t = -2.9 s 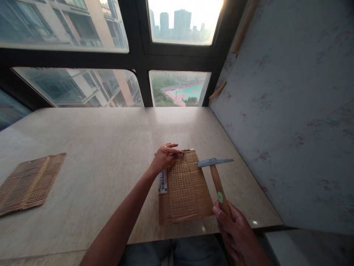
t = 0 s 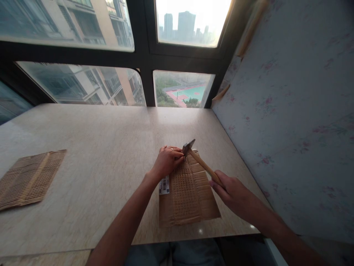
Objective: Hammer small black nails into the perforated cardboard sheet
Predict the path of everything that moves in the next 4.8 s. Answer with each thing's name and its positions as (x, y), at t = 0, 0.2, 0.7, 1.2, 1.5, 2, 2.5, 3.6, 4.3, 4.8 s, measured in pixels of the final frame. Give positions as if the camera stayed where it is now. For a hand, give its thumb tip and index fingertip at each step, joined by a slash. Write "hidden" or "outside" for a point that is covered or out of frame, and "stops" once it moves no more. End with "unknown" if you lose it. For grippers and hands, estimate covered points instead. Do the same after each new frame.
wooden-handled hammer: (204, 165) (203, 166) (203, 164) (203, 164) (203, 163) (203, 164) (203, 146) (186, 143) (204, 152) (204, 160)
right hand: (210, 180)/(215, 187) (211, 180)/(215, 187) (212, 180)/(217, 187) (212, 179)/(217, 186) (212, 177)/(218, 183) (212, 177)/(217, 183) (202, 163)/(200, 160) (187, 156)/(185, 157) (211, 163)/(221, 175) (212, 172)/(219, 182)

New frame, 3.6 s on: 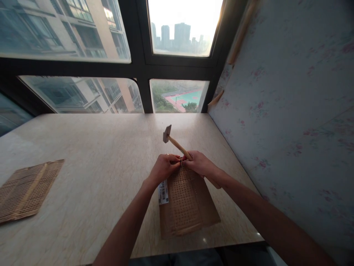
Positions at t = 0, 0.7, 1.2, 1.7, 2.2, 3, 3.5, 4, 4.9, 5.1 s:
wooden-handled hammer: (182, 149) (200, 159) (200, 167) (198, 170) (199, 168) (199, 168) (200, 167) (211, 164) (205, 165) (205, 165)
left hand: (181, 163)/(184, 164) (180, 164)/(182, 164) (180, 164)/(182, 164) (180, 165)/(180, 167) (180, 164)/(180, 165) (181, 165)/(180, 167) (182, 165)/(181, 166) (170, 165)/(168, 159) (168, 159)/(169, 155) (179, 162)/(182, 156)
right hand: (184, 163)/(182, 164) (207, 170)/(217, 182) (208, 179)/(216, 189) (207, 182)/(212, 190) (208, 179)/(212, 187) (206, 179)/(212, 189) (206, 178)/(214, 189) (205, 171)/(207, 175) (199, 172)/(205, 178) (198, 171)/(205, 177)

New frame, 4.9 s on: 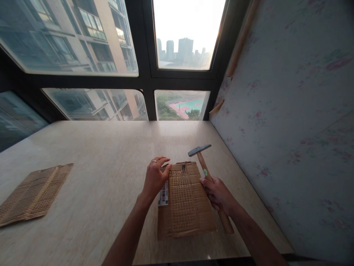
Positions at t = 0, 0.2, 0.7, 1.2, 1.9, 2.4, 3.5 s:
left hand: (170, 165)/(171, 161) (180, 168)/(183, 163) (183, 167)/(189, 163) (185, 167)/(188, 163) (183, 168)/(184, 164) (181, 168)/(183, 169) (182, 168)/(183, 170)
right hand: (199, 179)/(206, 184) (199, 178)/(206, 184) (199, 179)/(205, 184) (199, 179)/(205, 185) (199, 178)/(206, 184) (207, 184)/(213, 196) (205, 184)/(212, 194)

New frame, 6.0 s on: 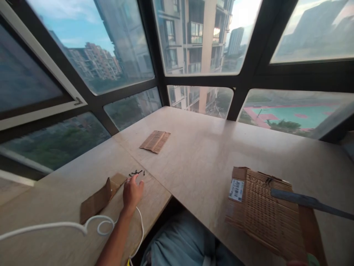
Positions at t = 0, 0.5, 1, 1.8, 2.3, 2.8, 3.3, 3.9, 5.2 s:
wooden-handled hammer: hidden hidden (310, 234) (309, 195) (321, 202) (319, 202) (318, 201) (317, 200) (306, 198)
small black nail: hidden (142, 173) (175, 159) (267, 173) (266, 173) (266, 174) (266, 175) stops
left hand: (141, 180)/(139, 175) (142, 175)/(144, 175) (173, 156)/(173, 155) (270, 171)/(270, 169) (267, 173)/(269, 169) (266, 174)/(269, 168) (265, 175)/(273, 168) (267, 176)/(268, 168) (265, 177)/(267, 171)

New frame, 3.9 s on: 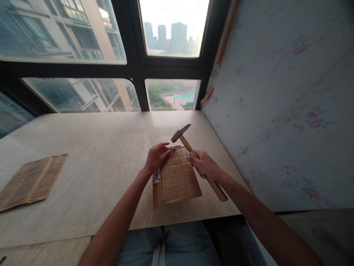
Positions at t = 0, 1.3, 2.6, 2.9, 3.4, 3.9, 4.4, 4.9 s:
left hand: (171, 151)/(171, 144) (171, 152)/(171, 147) (172, 151)/(170, 143) (172, 152)/(170, 145) (172, 152)/(170, 145) (174, 152)/(174, 142) (174, 152)/(175, 143) (149, 160)/(148, 150)
right hand: (187, 156)/(192, 161) (188, 161)/(194, 167) (188, 160)/(191, 165) (187, 160)/(191, 165) (188, 161)/(192, 165) (192, 158)/(197, 164) (194, 159)/(198, 165) (194, 162)/(200, 168)

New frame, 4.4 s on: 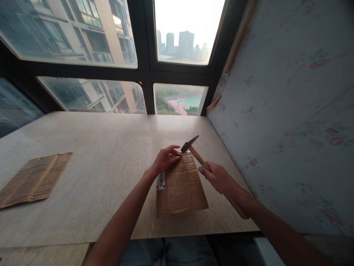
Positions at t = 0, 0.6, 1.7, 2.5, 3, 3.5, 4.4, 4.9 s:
wooden-handled hammer: (202, 162) (205, 165) hidden hidden (203, 172) (211, 169) (209, 166) (205, 165)
small black nail: hidden hidden hidden outside (79, 186) (174, 155) stops
left hand: (180, 158)/(180, 149) (154, 165)/(154, 155) outside outside (75, 193)/(69, 183) (174, 155)/(172, 148) (176, 156)/(174, 149) (176, 157)/(175, 150)

